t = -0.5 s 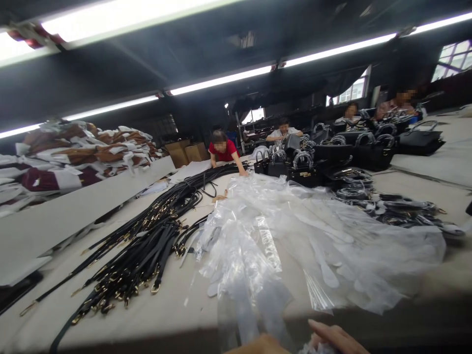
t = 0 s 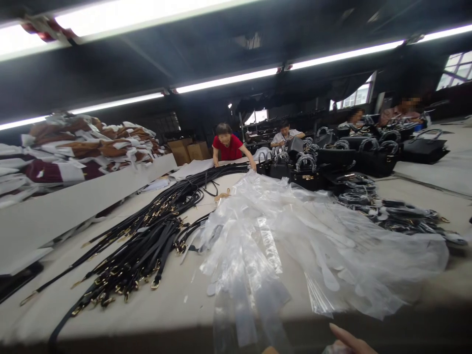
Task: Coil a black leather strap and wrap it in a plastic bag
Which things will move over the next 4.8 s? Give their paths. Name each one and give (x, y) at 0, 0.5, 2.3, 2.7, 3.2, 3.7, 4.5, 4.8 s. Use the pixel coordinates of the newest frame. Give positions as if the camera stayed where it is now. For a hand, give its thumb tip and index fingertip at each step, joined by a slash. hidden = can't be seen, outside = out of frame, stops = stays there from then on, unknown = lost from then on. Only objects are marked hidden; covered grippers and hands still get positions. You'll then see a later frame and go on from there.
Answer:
black leather strap with gold clasp: hidden (268, 321) (206, 262) (206, 263) (205, 263) (205, 262) (206, 273) (211, 272)
translucent plastic bag of white ties: (369, 251) (369, 251) (294, 228) (312, 238) (319, 236) (322, 241) (338, 231) (338, 231)
white plastic tie: hidden hidden hidden hidden hidden hidden (272, 215) (222, 221)

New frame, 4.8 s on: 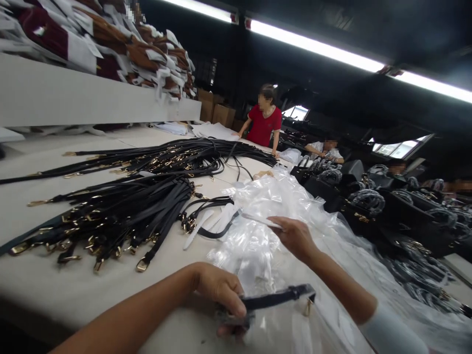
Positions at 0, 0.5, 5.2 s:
white plastic tie: (258, 220) (217, 221) (224, 224)
left hand: (243, 311)/(236, 333) (227, 316)/(218, 321) (221, 312)/(209, 308)
right hand: (272, 225)/(267, 220) (237, 220)/(220, 213) unknown

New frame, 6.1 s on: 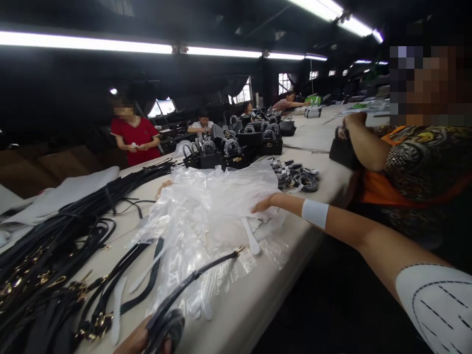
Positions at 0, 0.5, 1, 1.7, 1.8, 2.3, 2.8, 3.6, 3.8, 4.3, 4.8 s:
black leather strap with gold clasp: (202, 330) (247, 351) (336, 326) (318, 325) (316, 327) (287, 295) (294, 294) (313, 323) (323, 338) (323, 348) (325, 350)

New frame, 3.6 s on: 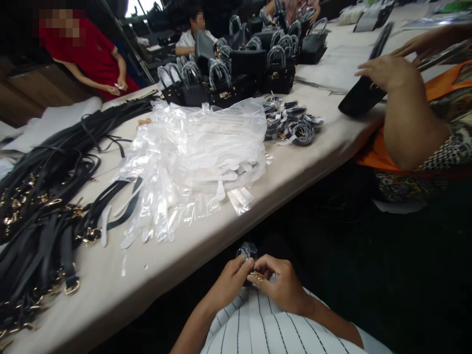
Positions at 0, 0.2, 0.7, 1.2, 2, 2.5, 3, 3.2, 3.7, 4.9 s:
black leather strap with gold clasp: (248, 258) (252, 267) (252, 271) (252, 273) (237, 278) (240, 270) (243, 258) (249, 255) (250, 252) (261, 254)
white plastic tie: hidden hidden hidden hidden hidden (219, 177) (276, 259) (287, 262) (267, 260) (274, 269)
left hand: (252, 258)/(252, 273) (252, 267)/(264, 282) (255, 274)/(263, 291) (262, 287)/(269, 287) (239, 304)/(250, 296) (237, 275)/(248, 281) (244, 268)/(249, 265) (253, 266)/(254, 261) (252, 262)/(251, 257) (266, 271)/(261, 256)
right hand: (249, 277)/(254, 274) (249, 282)/(254, 256) (255, 281)/(256, 257) (257, 270)/(257, 259) (222, 172)/(222, 170) (221, 181)/(225, 181) (272, 256)/(277, 229) (284, 263)/(282, 238) (267, 259)/(263, 260) (264, 259)/(269, 266)

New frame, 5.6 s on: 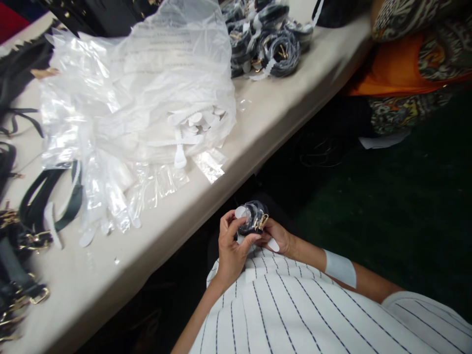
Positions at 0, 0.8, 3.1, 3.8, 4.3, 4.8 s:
black leather strap with gold clasp: (253, 218) (262, 221) hidden hidden (255, 237) (253, 233)
left hand: (257, 233)/(248, 220) (264, 237)/(261, 226) unknown
right hand: (255, 221)/(261, 229) (266, 222)/(264, 231) unknown

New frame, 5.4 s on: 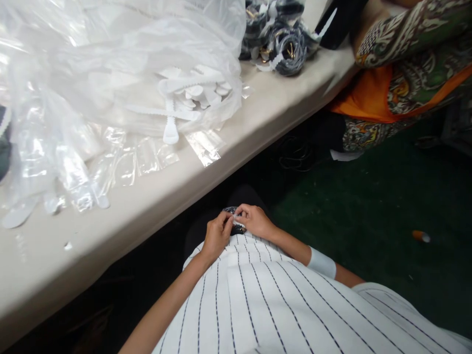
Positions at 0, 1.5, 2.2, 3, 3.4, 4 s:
black leather strap with gold clasp: (235, 220) (229, 218) (232, 218) (214, 215) (220, 213) (212, 212)
white plastic tie: (236, 218) (232, 221) (232, 217) (221, 218) stops
left hand: (233, 218)/(234, 221) (228, 218)/(232, 215) (232, 218)/(230, 219) (216, 218)/(218, 220) (227, 216)/(225, 217) (216, 214)/(215, 218)
right hand: (235, 219)/(235, 218) (233, 218)/(232, 222) (233, 219)/(235, 214) (224, 213)/(230, 219) stops

